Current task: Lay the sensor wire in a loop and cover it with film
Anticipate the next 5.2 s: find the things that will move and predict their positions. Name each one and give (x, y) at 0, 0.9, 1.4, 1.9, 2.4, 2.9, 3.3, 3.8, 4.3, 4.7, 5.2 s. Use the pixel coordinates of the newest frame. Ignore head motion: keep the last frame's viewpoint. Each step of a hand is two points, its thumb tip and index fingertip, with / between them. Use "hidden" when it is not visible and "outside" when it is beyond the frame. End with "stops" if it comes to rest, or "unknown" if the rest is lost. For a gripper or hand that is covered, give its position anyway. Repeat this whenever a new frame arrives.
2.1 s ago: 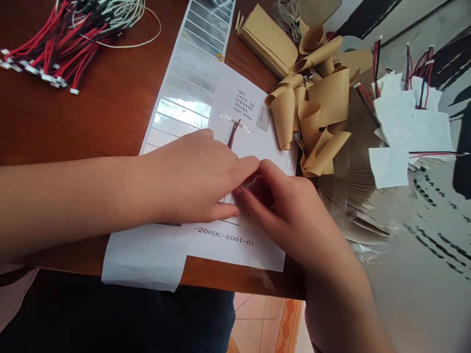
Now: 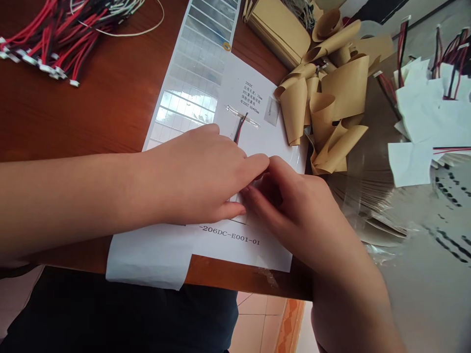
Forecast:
left hand: (242, 202)/(243, 177) (239, 202)/(242, 179) (239, 205)/(238, 180) (241, 206)/(235, 184) (241, 208)/(238, 179) (242, 209)/(233, 180) (241, 207)/(230, 179) (247, 205)/(225, 182) (251, 185)/(233, 181) (259, 169)/(244, 168) (253, 178)/(233, 173)
right hand: (250, 188)/(262, 196) (251, 188)/(263, 196) (250, 191)/(264, 197) (249, 188)/(264, 194) (254, 173)/(256, 187) (265, 154)/(277, 173) (276, 146)/(302, 165) (302, 129)/(314, 148) (363, 111)/(373, 145) (301, 132)/(299, 156) (293, 127)/(290, 147)

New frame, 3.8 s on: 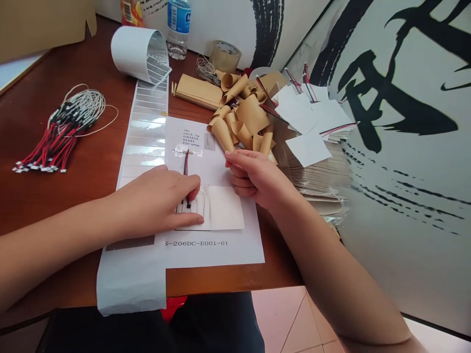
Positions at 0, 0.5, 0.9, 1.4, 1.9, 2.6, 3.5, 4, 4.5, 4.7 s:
long backing strip of silver foil stickers: (144, 152) (144, 152) (144, 152) (144, 152) (144, 152) hidden (129, 196) stops
left hand: (204, 217)/(185, 205) (198, 202)/(187, 203) (198, 190)/(189, 192) (199, 197)/(185, 198) (190, 190)/(181, 194) unknown
right hand: (221, 156)/(235, 164) (238, 140)/(256, 156) (216, 159)/(225, 173) (211, 157)/(222, 167) (166, 137)/(179, 141) (154, 254)/(155, 244) (145, 247)/(151, 244) (158, 238)/(160, 241) (148, 256)/(154, 254) (143, 247)/(149, 248)

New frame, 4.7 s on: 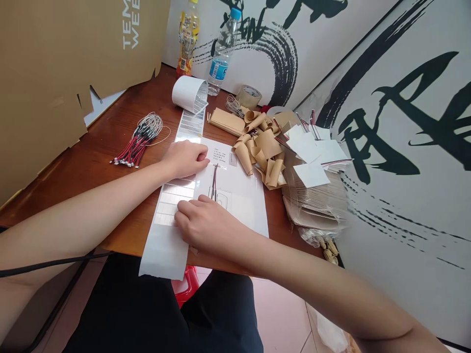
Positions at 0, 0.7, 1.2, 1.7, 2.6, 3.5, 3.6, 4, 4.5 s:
long backing strip of silver foil stickers: (179, 185) (182, 182) (182, 182) (185, 182) (200, 157) stops
small silver foil sticker: hidden hidden hidden (200, 190) (232, 173) (231, 177) stops
left hand: (205, 161)/(197, 164) (206, 160)/(197, 163) (207, 161)/(197, 163) (207, 161)/(197, 163) (228, 174)/(229, 175) (226, 179)/(220, 184) stops
right hand: (185, 224)/(187, 227) (195, 202)/(192, 207) (201, 199)/(197, 205) (209, 195)/(205, 197) (240, 174)/(243, 180) (236, 177)/(240, 182) stops

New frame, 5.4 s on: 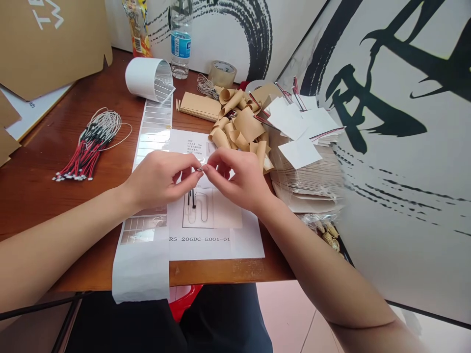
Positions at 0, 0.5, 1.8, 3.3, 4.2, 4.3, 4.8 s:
right hand: (204, 167)/(213, 176) (204, 167)/(208, 172) (202, 170)/(201, 170) (205, 170)/(212, 176) (205, 175)/(206, 184) stops

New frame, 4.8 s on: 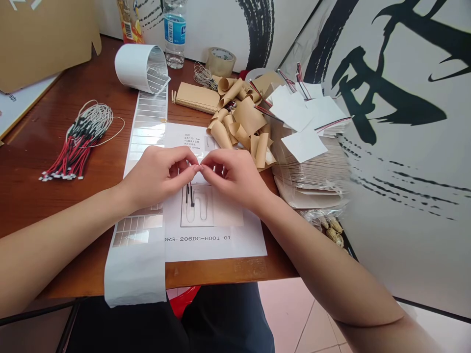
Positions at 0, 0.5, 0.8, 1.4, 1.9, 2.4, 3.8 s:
small silver foil sticker: (199, 166) (199, 167) (197, 172) (196, 176) (196, 179) stops
left hand: (199, 168)/(195, 174) (199, 170)/(194, 178) (195, 175)/(191, 181) (194, 177)/(186, 185) (193, 179)/(185, 187) stops
right hand: (200, 168)/(206, 178) (201, 168)/(206, 178) (201, 173)/(204, 181) (199, 176)/(202, 184) (199, 178)/(204, 185) (201, 178)/(207, 185) (203, 180)/(203, 185)

